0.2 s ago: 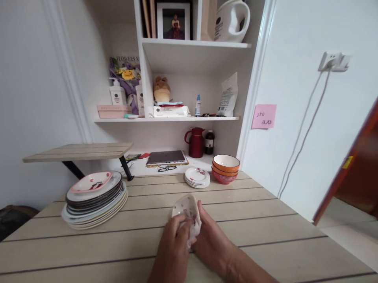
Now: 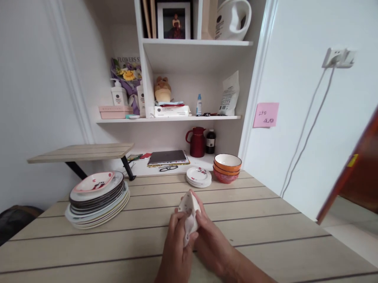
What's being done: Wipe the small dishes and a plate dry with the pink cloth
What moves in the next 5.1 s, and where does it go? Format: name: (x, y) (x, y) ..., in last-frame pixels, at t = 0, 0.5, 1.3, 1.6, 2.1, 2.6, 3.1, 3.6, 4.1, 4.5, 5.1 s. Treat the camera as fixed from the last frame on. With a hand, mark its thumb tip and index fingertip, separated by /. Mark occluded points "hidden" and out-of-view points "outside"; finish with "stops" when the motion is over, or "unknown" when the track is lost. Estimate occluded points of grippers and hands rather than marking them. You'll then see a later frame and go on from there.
small white patterned dish: (190, 209) (195, 217) (190, 212) (191, 213) (190, 216) (188, 218) (187, 214) (188, 215) (185, 211) (190, 216) (188, 213)
pale pink cloth: (190, 223) (204, 232) (198, 225) (188, 223) (200, 230) (189, 223) (193, 227) (193, 226) (185, 224) (204, 233) (185, 225)
left hand: (190, 231)/(192, 216) (195, 240)/(206, 226) (188, 233)/(198, 219) (188, 230)/(192, 217) (193, 242)/(202, 225) (194, 236)/(194, 218) (196, 236)/(196, 223) (198, 242)/(199, 224) (187, 227)/(187, 216) (194, 243)/(205, 228) (190, 229)/(189, 214)
right hand: (198, 210)/(191, 193) (206, 200)/(191, 217) (202, 200)/(184, 212) (198, 204)/(186, 198) (200, 202)/(185, 218) (195, 209)/(182, 205) (199, 202)/(179, 215) (199, 203)/(182, 217) (194, 213)/(187, 195) (203, 202)/(185, 220) (192, 216)/(186, 198)

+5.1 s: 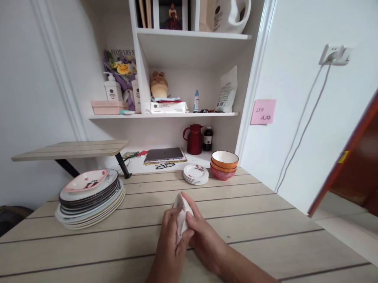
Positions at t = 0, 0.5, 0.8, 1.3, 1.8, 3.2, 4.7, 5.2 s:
pale pink cloth: (181, 223) (199, 231) (182, 221) (199, 229) (182, 222) (198, 232) (191, 225) (175, 217)
left hand: (186, 227)/(185, 212) (190, 239)/(203, 226) (184, 228)/(183, 212) (193, 238)/(201, 224) (184, 227)/(185, 214) (189, 238)/(203, 227) (192, 234)/(195, 216) (181, 221)/(180, 210)
right hand: (188, 214)/(183, 196) (199, 196)/(183, 216) (194, 209)/(183, 194) (199, 199)/(179, 216) (190, 211)/(186, 192) (198, 198)/(177, 219) (193, 202)/(182, 207) (191, 206)/(182, 196)

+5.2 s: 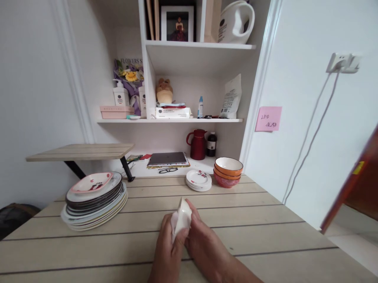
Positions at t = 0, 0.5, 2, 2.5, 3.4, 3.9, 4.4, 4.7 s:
small white patterned dish: (184, 215) (185, 222) (185, 220) (186, 226) (188, 222) (185, 227) (187, 226) (188, 223)
pale pink cloth: (177, 224) (190, 231) (176, 227) (179, 226) (187, 237) (181, 230) (193, 236) (197, 242)
left hand: (183, 229)/(182, 217) (189, 247)/(197, 228) (186, 230)/(184, 218) (188, 238)/(187, 221) (192, 244)/(194, 228) (190, 240)/(187, 222) (197, 252)/(199, 229) (192, 248)/(202, 234)
right hand: (193, 214)/(184, 203) (195, 209)/(178, 223) (194, 217)/(185, 201) (190, 221)/(183, 205) (198, 205)/(179, 223) (190, 221)/(182, 204) (198, 207)/(180, 210) (200, 204)/(180, 219)

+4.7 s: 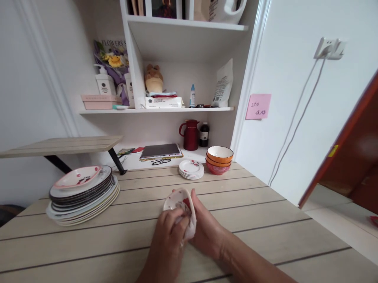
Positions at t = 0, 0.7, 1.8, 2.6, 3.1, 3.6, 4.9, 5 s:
pale pink cloth: (188, 225) (174, 216) (170, 215) (174, 216) (171, 213) (168, 210) (183, 220) (191, 226)
left hand: (184, 231)/(192, 217) (180, 227)/(177, 206) (183, 224)/(178, 207) (181, 223)/(179, 206) (183, 229)/(177, 206) (179, 218)/(173, 204) (188, 241)/(188, 214) (187, 242)/(193, 222)
right hand: (190, 190)/(171, 206) (180, 209)/(173, 193) (181, 206)/(175, 192) (185, 195)/(168, 208) (182, 202)/(174, 194) (181, 203)/(170, 200) (186, 197)/(169, 207) (186, 196)/(172, 216)

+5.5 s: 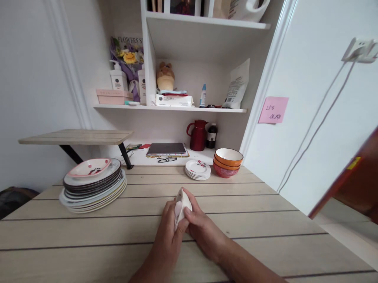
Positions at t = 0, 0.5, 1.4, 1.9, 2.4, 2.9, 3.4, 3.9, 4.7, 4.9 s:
pale pink cloth: (178, 211) (181, 212) (178, 208) (183, 211) (192, 220) (178, 208) (180, 211) (190, 224) (179, 212) (180, 214)
left hand: (186, 216)/(185, 202) (191, 228)/(184, 205) (184, 217)/(181, 202) (188, 229)/(187, 205) (189, 234)/(194, 213) (188, 222)/(184, 207) (188, 221)/(182, 207) (198, 236)/(195, 217) (191, 224)/(186, 210) (196, 234)/(185, 210)
right hand: (187, 209)/(182, 190) (188, 205)/(180, 194) (188, 208)/(183, 189) (191, 198)/(180, 194) (193, 194)/(179, 219) (187, 203)/(180, 199) (188, 202)/(180, 205) (190, 198)/(178, 219) (190, 205)/(181, 192) (190, 205)/(180, 194)

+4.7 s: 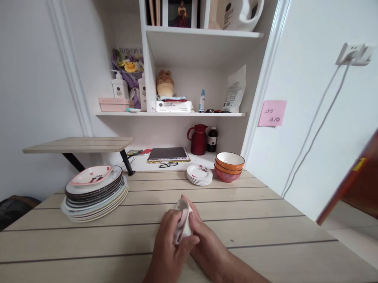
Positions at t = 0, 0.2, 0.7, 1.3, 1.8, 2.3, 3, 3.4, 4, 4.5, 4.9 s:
small white patterned dish: (184, 218) (185, 220) (189, 217) (191, 206) (190, 212) (187, 208) (189, 210) (188, 215) (190, 209) stops
pale pink cloth: (181, 220) (183, 222) (193, 219) (187, 214) (192, 216) (185, 209) (186, 209) (189, 223) (191, 214) (191, 219) (191, 218)
left hand: (194, 233)/(189, 218) (200, 243)/(188, 217) (202, 240)/(206, 233) (192, 215)/(195, 212) (198, 235)/(201, 221) (193, 222)/(193, 216) (195, 227)/(196, 213) (197, 229)/(196, 214) (194, 225)/(198, 213) (200, 232)/(201, 217) (198, 227)/(201, 218)
right hand: (192, 213)/(183, 199) (193, 212)/(182, 201) (196, 199)/(182, 221) (195, 203)/(191, 192) (201, 195)/(186, 214) (193, 207)/(185, 202) (202, 195)/(184, 210) (197, 201)/(187, 196) (201, 198)/(185, 203) (203, 198)/(183, 209) (202, 194)/(188, 210)

